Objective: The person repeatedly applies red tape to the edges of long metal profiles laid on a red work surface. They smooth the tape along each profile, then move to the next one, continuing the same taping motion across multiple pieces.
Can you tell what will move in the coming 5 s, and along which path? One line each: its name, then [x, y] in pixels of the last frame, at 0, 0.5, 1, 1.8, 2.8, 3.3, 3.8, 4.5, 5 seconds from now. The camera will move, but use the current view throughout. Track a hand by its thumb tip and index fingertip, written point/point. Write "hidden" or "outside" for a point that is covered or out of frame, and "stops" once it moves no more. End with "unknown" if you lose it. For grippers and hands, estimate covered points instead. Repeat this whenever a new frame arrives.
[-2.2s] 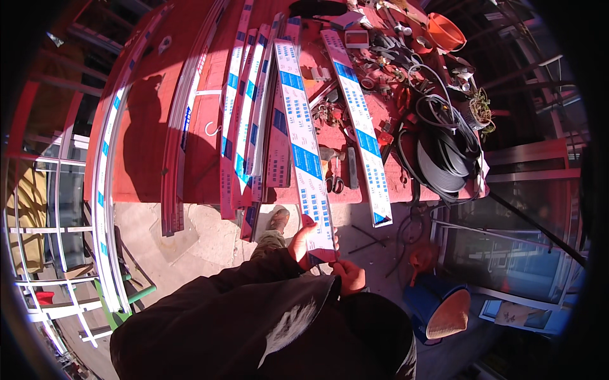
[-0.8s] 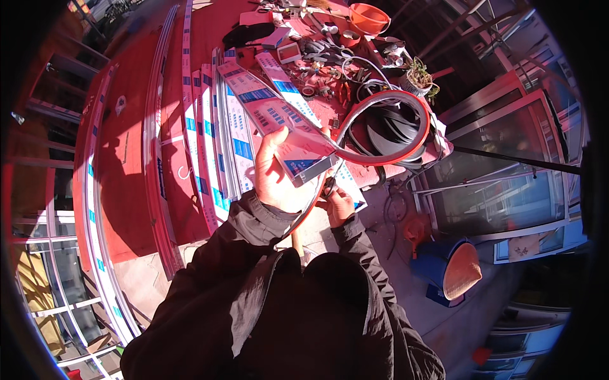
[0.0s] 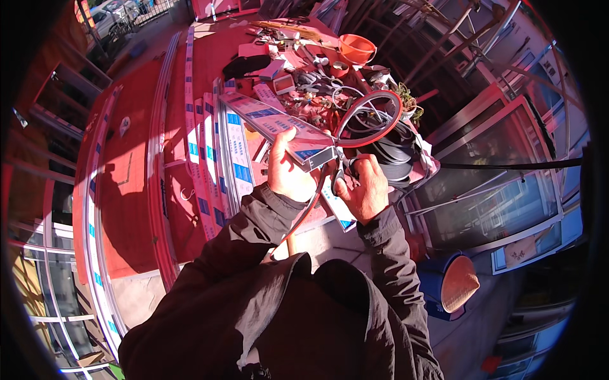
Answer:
metal profile with white and blue film: [270, 122] [258, 170] [241, 162] [224, 163] stops
metal profile with white and blue film: [335, 201] [335, 201] [335, 201] [272, 164] [268, 188] [287, 192] [287, 191] [280, 186] [286, 188]
long red and gray tape strip: [395, 114] [284, 164] [342, 189] [334, 205] [314, 232] [335, 260] [334, 261] [336, 262] [350, 268]
black-handled scissors: [344, 167] [312, 194] [294, 210] hidden hidden hidden hidden hidden hidden
left hand: [290, 131]/[317, 131] [276, 215]/[292, 213] [255, 228]/[262, 224] [300, 211]/[312, 207] [287, 225]/[301, 212] [295, 217]/[308, 207] [299, 218]/[309, 211] [311, 231]/[314, 226] [313, 227]/[319, 221]
right hand: [338, 181]/[354, 167] [294, 215]/[302, 215] [337, 207]/[341, 205] [345, 226]/[330, 239] [317, 241]/[307, 241] [343, 273]/[334, 256] [339, 271]/[332, 258] [336, 264]/[332, 270] [361, 277]/[356, 285]

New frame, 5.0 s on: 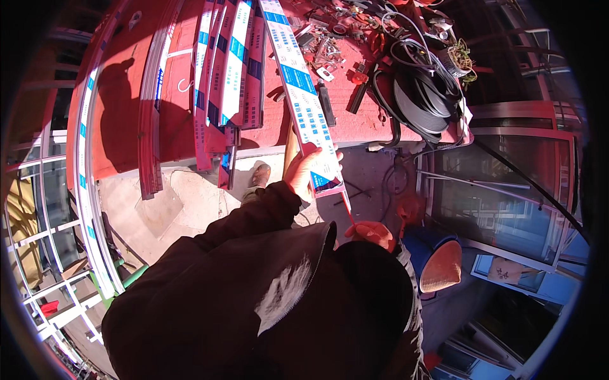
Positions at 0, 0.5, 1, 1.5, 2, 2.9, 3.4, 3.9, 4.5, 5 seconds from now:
metal profile with white and blue film: [300, 87] [299, 96] [301, 97] [298, 100] [296, 99] [290, 91] [288, 93] [289, 90] [261, 81] [275, 64]
long red and gray tape strip: [349, 211] [337, 203] [346, 206] [347, 218] [340, 199] [338, 217] [330, 203] [332, 203] [358, 228] [421, 197]
black-handled scissors: [304, 121] [304, 121] [304, 121] [304, 121] [304, 121] [304, 121] [304, 121] [304, 121] [304, 121] [352, 123]
left hand: [320, 148]/[329, 143] [317, 147]/[325, 144] [318, 145]/[330, 146] [313, 147]/[329, 150] [307, 145]/[325, 154] [301, 154]/[318, 157] [299, 157]/[319, 163] [300, 153]/[320, 159] [246, 136]/[292, 132] [270, 94]/[311, 88]
right hand: [359, 227]/[350, 233] [336, 211]/[333, 216] [353, 219]/[342, 224] [356, 230]/[346, 238] [342, 203]/[334, 209] [340, 223]/[333, 228] [331, 210]/[324, 206] [330, 213]/[326, 203] [353, 138]/[334, 136] [300, 124]/[303, 127]

